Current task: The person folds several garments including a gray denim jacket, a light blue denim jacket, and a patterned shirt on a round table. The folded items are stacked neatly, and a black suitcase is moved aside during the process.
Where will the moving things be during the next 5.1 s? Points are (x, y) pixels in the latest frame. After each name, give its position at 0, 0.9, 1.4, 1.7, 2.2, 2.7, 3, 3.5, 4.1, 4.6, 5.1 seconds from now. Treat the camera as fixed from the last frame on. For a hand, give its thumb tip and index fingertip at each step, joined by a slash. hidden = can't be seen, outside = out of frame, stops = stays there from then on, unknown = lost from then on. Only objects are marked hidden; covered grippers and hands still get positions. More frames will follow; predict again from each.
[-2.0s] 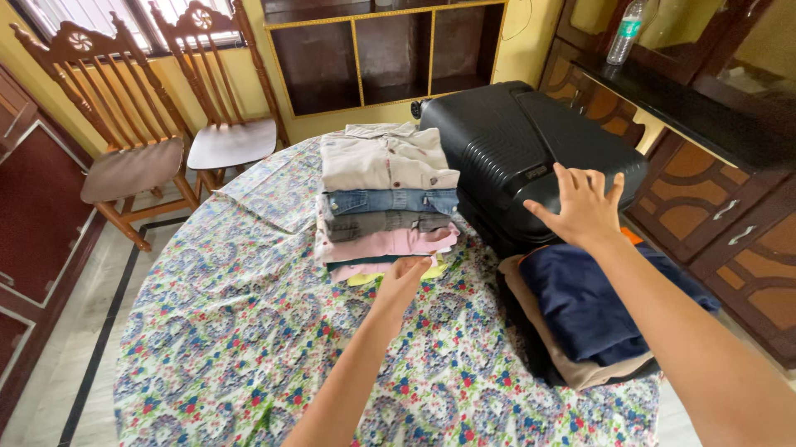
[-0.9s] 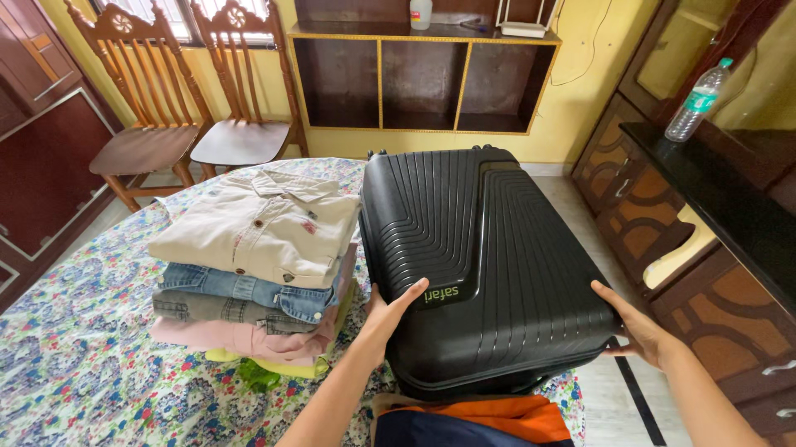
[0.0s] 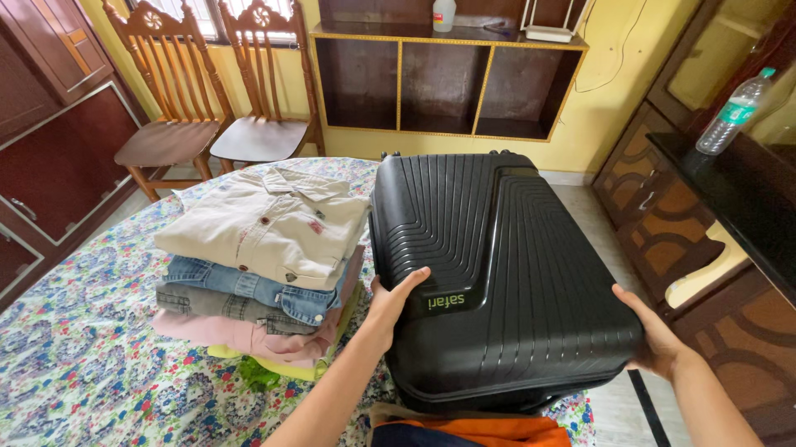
black hard-shell suitcase: (498, 273) (518, 266) (499, 222) (309, 274) outside outside outside outside outside outside (23, 386)
stack of folded clothes topped by a cream shirt: (261, 261) (261, 261) (261, 261) (261, 261) (261, 261) (261, 261) (261, 261) (261, 261) (261, 261) (261, 261) (284, 269)
left hand: (425, 272)/(377, 276) (431, 240)/(423, 241) (336, 205)/(334, 199) (57, 283)/(159, 260) outside outside outside outside outside (33, 425)/outside (244, 351)/(234, 259)
right hand: (619, 287)/(599, 307) (674, 283)/(638, 293) (761, 255)/(696, 245) (577, 294)/(540, 270) (148, 409)/(190, 367) (105, 445)/(147, 405) outside/(171, 414) outside/(186, 420) (366, 372)/(369, 375) (365, 343)/(364, 346) (357, 331)/(356, 339)

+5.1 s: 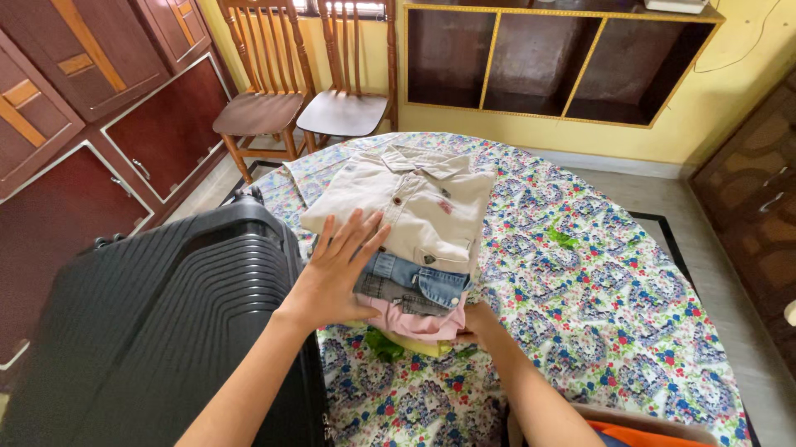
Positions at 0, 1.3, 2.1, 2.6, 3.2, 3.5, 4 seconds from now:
black hard-shell suitcase: (168, 335) (168, 335) (168, 335) (168, 335) (174, 386) (161, 393) (243, 374)
stack of folded clothes topped by a cream shirt: (404, 238) (595, 259) (639, 279) (621, 289) stops
left hand: (379, 316)/(380, 224) (602, 316)/(615, 248) (666, 354)/(650, 274) (505, 351)/(467, 293) (94, 329)/(55, 314) (38, 370)/(93, 370) (89, 374)/(153, 363)
right hand: (451, 307)/(449, 314) (641, 285)/(617, 293) (725, 264)/(710, 269) (716, 243)/(762, 238) (354, 369)/(377, 370) (333, 428)/(339, 421) (451, 300)/(443, 311)

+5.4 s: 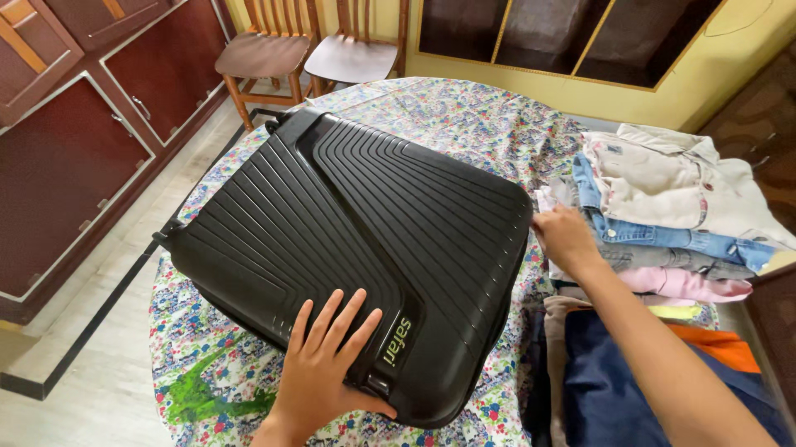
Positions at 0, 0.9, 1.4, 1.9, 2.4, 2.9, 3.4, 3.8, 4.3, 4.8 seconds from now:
black hard-shell suitcase: (361, 255) (383, 230) (378, 225) (377, 217) (389, 227) (425, 244) (439, 254) (437, 255) (442, 264) (438, 270)
left hand: (400, 415)/(376, 309) (386, 400)/(386, 336) (382, 401)/(372, 359) (399, 395)/(400, 402) (314, 364)/(305, 372) (214, 313)/(217, 314) (210, 311)/(213, 315) (192, 267)/(189, 274) (210, 249)/(200, 248) (222, 222)/(214, 220)
right hand: (532, 227)/(536, 229) (478, 426)/(482, 417) (390, 440)/(404, 416) outside/(407, 418) (397, 421)/(390, 380) (366, 380)/(383, 359) (197, 264)/(204, 223) (197, 241)/(202, 209) (191, 258)/(187, 229) (198, 196)/(214, 194)

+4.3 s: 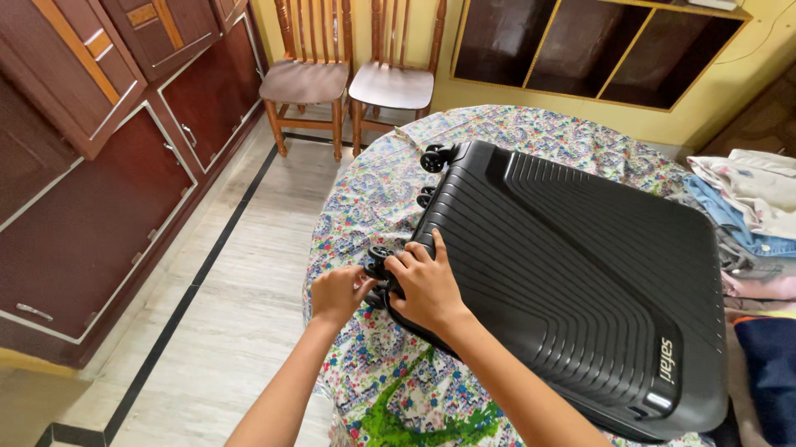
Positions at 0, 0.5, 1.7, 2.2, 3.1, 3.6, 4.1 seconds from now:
black hard-shell suitcase: (566, 286) (543, 253) (530, 225) (539, 217) (560, 233) (566, 266) (570, 280)
left hand: (377, 280)/(364, 280) (392, 253)/(378, 251) (432, 173)/(430, 171) (480, 170)/(475, 169) (451, 180)/(464, 178) (436, 222)/(430, 220) (442, 270)/(394, 265)
right hand: (394, 291)/(391, 262) (404, 230)/(413, 227) (453, 155)/(466, 140) (468, 142)/(469, 140) (463, 157)/(476, 133) (600, 280)/(626, 244) (715, 379)/(738, 379)

